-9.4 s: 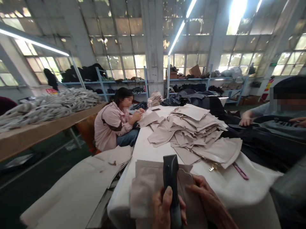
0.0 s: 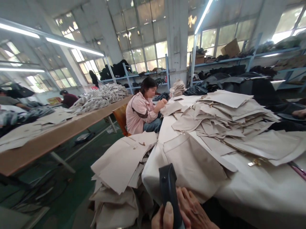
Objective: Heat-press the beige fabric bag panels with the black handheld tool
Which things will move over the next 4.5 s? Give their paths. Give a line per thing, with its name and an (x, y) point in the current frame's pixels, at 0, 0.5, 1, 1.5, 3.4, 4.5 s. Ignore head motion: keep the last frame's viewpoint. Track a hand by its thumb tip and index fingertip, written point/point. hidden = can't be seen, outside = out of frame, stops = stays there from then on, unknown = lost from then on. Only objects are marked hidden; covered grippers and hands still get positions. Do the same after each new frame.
black handheld tool: hidden (169, 175) (164, 178) (166, 180) (181, 172) (181, 181)
beige fabric bag panel: (196, 165) (197, 166) (197, 167) (195, 166) (196, 176) hidden

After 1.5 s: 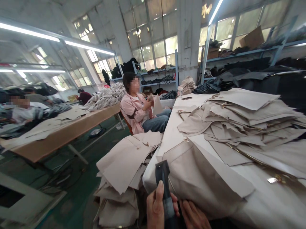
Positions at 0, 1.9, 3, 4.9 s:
black handheld tool: (165, 191) (181, 186) (180, 199) (169, 202)
beige fabric bag panel: (201, 175) (199, 191) hidden (196, 194)
left hand: (161, 180)/(172, 196) (179, 183)/(196, 207) (175, 192)/(190, 212) (167, 202)/(176, 211)
right hand: (191, 214)/(179, 205) (211, 171)/(203, 163) unknown

